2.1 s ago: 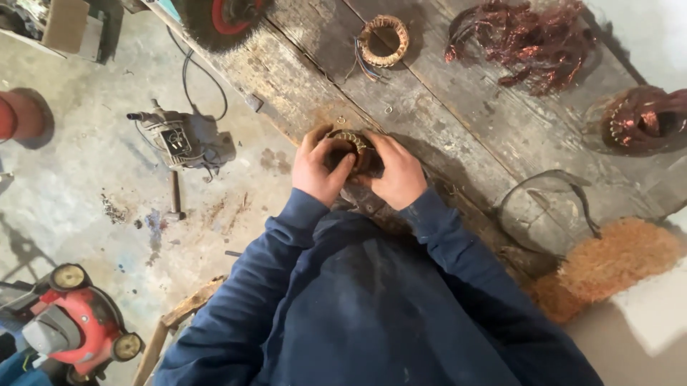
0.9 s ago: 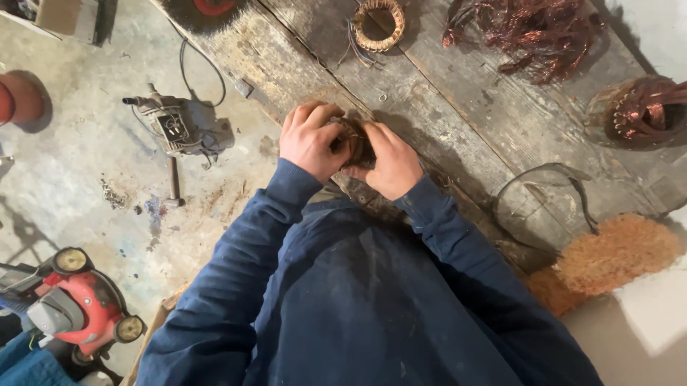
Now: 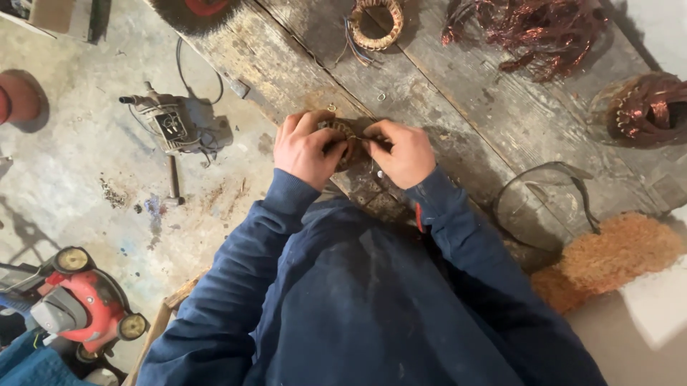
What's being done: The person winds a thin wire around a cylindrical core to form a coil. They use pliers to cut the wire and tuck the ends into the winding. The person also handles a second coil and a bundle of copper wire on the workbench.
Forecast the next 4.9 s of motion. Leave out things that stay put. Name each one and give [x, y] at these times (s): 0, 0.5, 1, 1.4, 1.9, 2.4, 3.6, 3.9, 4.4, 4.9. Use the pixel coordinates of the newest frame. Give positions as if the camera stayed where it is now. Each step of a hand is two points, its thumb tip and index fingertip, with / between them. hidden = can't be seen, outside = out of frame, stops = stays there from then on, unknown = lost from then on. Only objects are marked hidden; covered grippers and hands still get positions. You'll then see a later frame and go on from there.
cylindrical stator core with laced copper winding: [339, 144] [342, 143] [340, 148] [344, 146] [335, 145] [323, 150] [330, 149] [333, 149] [315, 139] [322, 139]
red and black cutting pliers: [420, 217] [420, 217] [420, 217] [420, 217] [420, 217] [402, 221] [303, 124] [302, 128] [350, 185] [303, 127]
left hand: [341, 147]/[339, 135] [341, 144]/[340, 130] [342, 151]/[338, 139] [344, 152]/[341, 140] [344, 162]/[336, 123] [327, 176]/[324, 113] [322, 176]/[340, 109] [322, 173]/[341, 114] [311, 167]/[323, 101] [311, 166]/[328, 103]
right hand: [368, 142]/[369, 130] [364, 142]/[362, 131] [368, 149]/[364, 131] [366, 150]/[362, 128] [409, 167]/[430, 153] [411, 220]/[444, 194] [378, 144]/[380, 103] [373, 143]/[379, 109] [376, 208]/[389, 175] [382, 152]/[385, 111]

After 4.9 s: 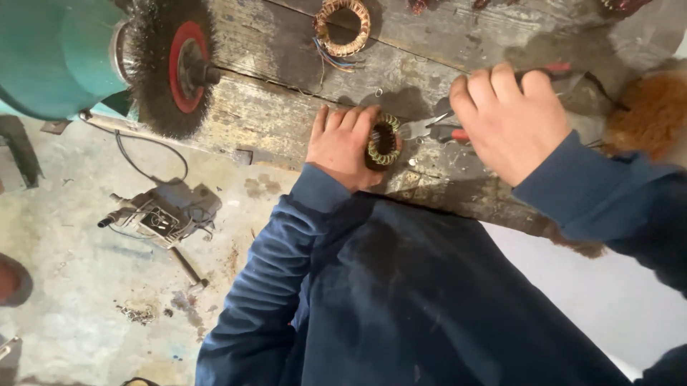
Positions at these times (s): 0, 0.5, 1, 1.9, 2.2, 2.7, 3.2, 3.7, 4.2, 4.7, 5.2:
cylindrical stator core with laced copper winding: [383, 142] [389, 140] [389, 139] [388, 142] [388, 142] [388, 146] [382, 144] [385, 151] [399, 138] [401, 137] [386, 149]
red and black cutting pliers: [472, 110] [462, 93] [463, 103] [452, 99] [466, 94] [439, 92] [465, 137] [449, 135] [483, 122] [467, 119] [467, 119]
thin pale binding wire: hidden hidden hidden hidden hidden hidden hidden hidden [410, 144] [398, 139] [395, 143]
left hand: [381, 172]/[375, 105] [394, 170]/[377, 101] [396, 171]/[377, 101] [393, 171]/[378, 101] [388, 173]/[380, 103] [382, 177]/[386, 108] [385, 168]/[384, 107] [384, 176]/[389, 112] [402, 149]/[408, 133] [381, 149]/[384, 137] [382, 141]/[381, 151]
right hand: [470, 117]/[462, 78] [464, 97]/[457, 59] [462, 104]/[451, 70] [447, 101]/[443, 76] [470, 90]/[455, 67] [437, 97]/[406, 70] [467, 140]/[474, 117] [444, 124]/[454, 108] [469, 137]/[476, 95] [440, 157]/[452, 107] [398, 171]/[411, 137]

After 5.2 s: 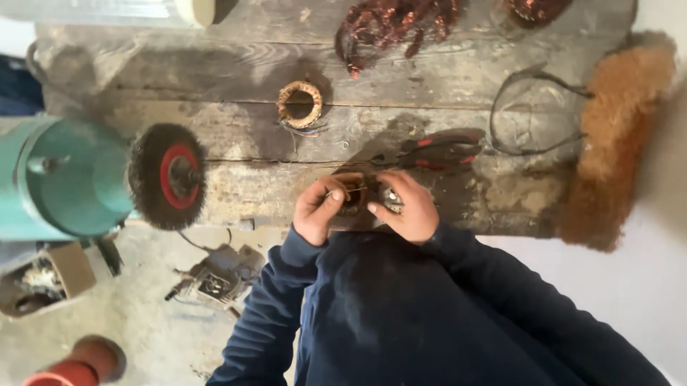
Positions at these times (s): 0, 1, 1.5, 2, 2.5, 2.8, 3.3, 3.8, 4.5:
cylindrical stator core with laced copper winding: [352, 194] [337, 189] [350, 175] [350, 174] [351, 170] [347, 174] [346, 173] [344, 178] [340, 269]
red and black cutting pliers: [435, 149] [435, 149] [435, 149] [435, 149] [435, 149] [435, 149] [435, 149] [419, 154] [435, 233]
thin pale binding wire: [353, 191] [329, 188] [341, 182] [351, 178] hidden hidden hidden [345, 186] [361, 279]
left hand: [340, 193]/[344, 199] [317, 217]/[308, 217] [360, 180]/[346, 164] [348, 180]/[341, 184] [355, 174]/[346, 173] [351, 176]/[341, 181] [351, 180]/[343, 178] [361, 195]/[337, 148] [358, 301]/[326, 236]
right hand: [371, 208]/[379, 175] [338, 220]/[354, 163] [369, 184]/[370, 166] [370, 172]/[371, 161] [373, 165]/[371, 155] [372, 175]/[370, 161] [366, 175]/[363, 162] [400, 173]/[407, 125] [435, 251]/[420, 222]

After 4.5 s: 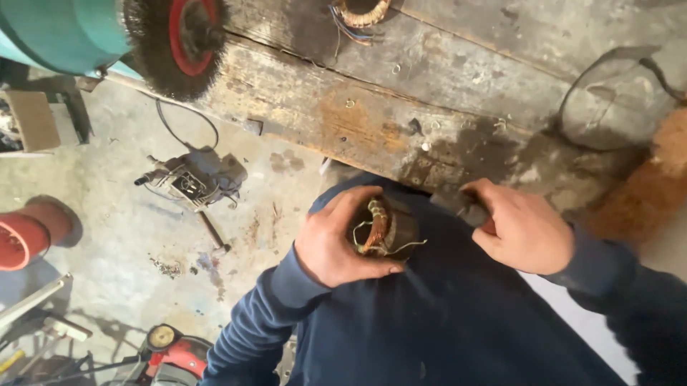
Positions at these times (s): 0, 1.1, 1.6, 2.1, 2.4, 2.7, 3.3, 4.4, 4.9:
cylindrical stator core with laced copper winding: [384, 228] [368, 251] [371, 246] [371, 251] [371, 249] [374, 248] [375, 247] [383, 248] [383, 250]
red and black cutting pliers: [478, 211] [445, 232] [447, 237] [458, 223] [442, 236] [433, 243] [445, 232] [430, 151] [430, 151]
thin pale binding wire: [408, 246] [394, 260] [398, 257] [399, 258] [397, 258] [390, 243] [392, 232] [397, 246] [398, 247]
left hand: [396, 268]/[377, 187] [384, 284]/[357, 206] [386, 282]/[360, 202] [386, 284]/[360, 204] [384, 283]/[360, 204] [383, 281]/[359, 203] [389, 279]/[367, 203] [388, 280]/[374, 201] [389, 285]/[382, 206]
right hand: [477, 232]/[467, 195] [463, 238]/[443, 204] [460, 252]/[444, 208] [473, 226]/[452, 189] [464, 235]/[442, 203] [438, 252]/[420, 226] [461, 239]/[439, 197] [420, 226]/[411, 208] [413, 255]/[412, 247]

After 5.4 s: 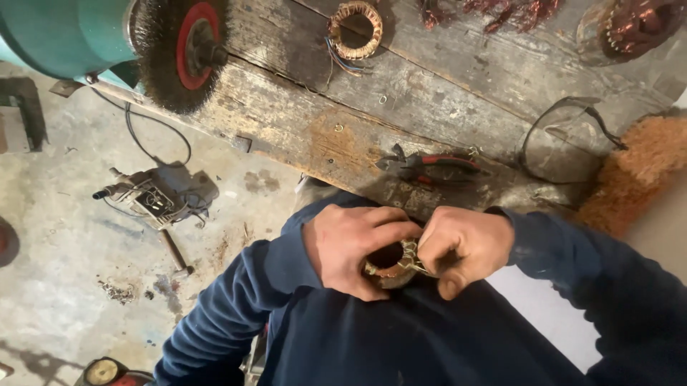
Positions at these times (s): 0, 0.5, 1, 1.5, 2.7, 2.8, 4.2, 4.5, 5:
thin pale binding wire: [416, 264] [409, 254] [418, 269] [421, 267] [441, 251] [438, 249] hidden hidden hidden
left hand: [382, 299]/[417, 231] [379, 292]/[402, 219] [385, 292]/[402, 220] [381, 296]/[405, 224] [397, 296]/[398, 216] [402, 304]/[401, 218] [393, 307]/[414, 207] [413, 299]/[415, 204] [413, 296]/[418, 208]
right hand: [455, 310]/[451, 280] [425, 312]/[446, 278] [430, 298]/[431, 285] [463, 301]/[478, 277] [462, 273]/[451, 245] [502, 252]/[476, 194] [433, 289]/[429, 249] [438, 283]/[433, 237] [437, 272]/[435, 239]

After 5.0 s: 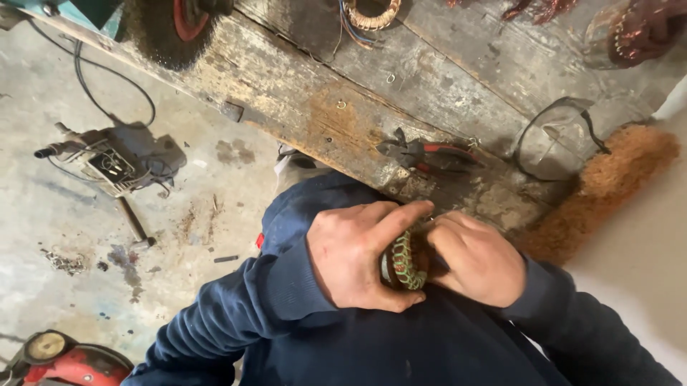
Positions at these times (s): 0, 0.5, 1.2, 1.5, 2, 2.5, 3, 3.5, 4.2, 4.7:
cylindrical stator core with laced copper winding: [405, 258] [407, 257] [405, 259] [405, 262] [399, 258] [397, 253] [401, 252] [398, 256] [388, 253] [398, 256]
thin pale binding wire: hidden hidden hidden hidden [420, 245] [417, 234] [424, 229] [414, 243] [453, 243] [404, 213]
left hand: [415, 294]/[430, 205] [413, 294]/[431, 203] [411, 298]/[431, 206] [410, 300]/[433, 209] [400, 298]/[421, 207] [397, 293]/[417, 206] [400, 292]/[419, 205] [393, 298]/[416, 208] [385, 293]/[401, 206] [397, 295]/[411, 217]
right hand: [429, 268]/[431, 235] [430, 271]/[429, 235] [452, 256]/[430, 241] [448, 256]/[425, 240] [433, 240]/[432, 226] [421, 243]/[418, 238] [434, 227]/[421, 229] [418, 254]/[425, 236] [537, 237]/[511, 248] [411, 247]/[420, 241]

